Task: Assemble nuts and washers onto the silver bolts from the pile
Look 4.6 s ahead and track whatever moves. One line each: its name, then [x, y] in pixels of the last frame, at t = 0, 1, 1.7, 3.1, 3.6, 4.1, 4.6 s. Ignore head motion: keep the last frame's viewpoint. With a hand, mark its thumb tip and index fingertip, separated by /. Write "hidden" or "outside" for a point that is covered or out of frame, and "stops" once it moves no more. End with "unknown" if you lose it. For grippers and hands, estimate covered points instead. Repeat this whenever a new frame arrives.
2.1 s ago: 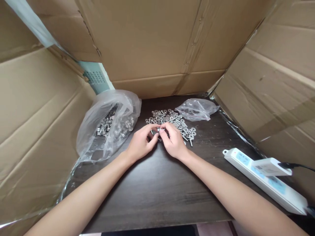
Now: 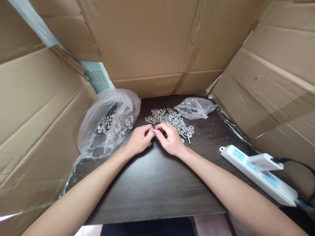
left hand: [154, 129]/[148, 137] [155, 130]/[151, 138] [155, 129]/[150, 137] [158, 132]/[155, 136] [155, 128]/[153, 136] [155, 127]/[150, 138] [156, 130]/[154, 133]

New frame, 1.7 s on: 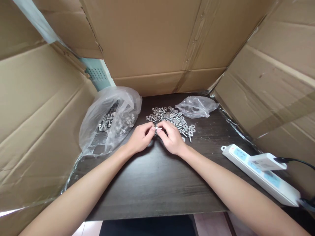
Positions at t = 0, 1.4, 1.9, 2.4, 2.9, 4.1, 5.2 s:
silver bolt with washer and nut: [157, 128] [158, 128] [159, 129] [158, 130] [159, 128] [157, 130] [125, 107]
left hand: [156, 127]/[151, 135] [159, 130]/[156, 135] [156, 126]/[153, 134] [156, 125]/[151, 137] [157, 128]/[155, 131] [155, 125]/[150, 137] [120, 107]/[124, 116]
right hand: [158, 129]/[157, 132] [159, 126]/[162, 135] [158, 130]/[158, 133] [157, 132]/[159, 133] [158, 128]/[160, 134] [156, 130]/[156, 130] [154, 133]/[154, 126]

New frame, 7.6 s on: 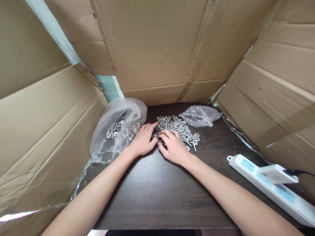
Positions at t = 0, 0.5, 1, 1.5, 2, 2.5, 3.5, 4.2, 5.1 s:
silver bolt: [156, 137] [156, 137] [156, 137] [156, 137] [156, 137] [161, 134] [171, 129] [162, 135] [163, 134]
silver flat washer: hidden hidden [160, 142] [158, 143] [158, 143] [156, 141] [167, 143] [159, 134] [160, 134]
left hand: [155, 138]/[157, 124] [155, 136]/[158, 123] [152, 137]/[155, 130] [151, 136]/[154, 134] [151, 137]/[153, 137] [154, 144]/[154, 144] [167, 146]/[167, 146] [162, 133]/[157, 134] [161, 136]/[160, 134]
right hand: [159, 142]/[156, 140] [161, 140]/[157, 140] [163, 140]/[156, 140] [161, 140]/[156, 136] [161, 141]/[155, 138] [164, 140]/[156, 135] [176, 129]/[170, 128] [165, 136]/[157, 133] [164, 136]/[161, 135]

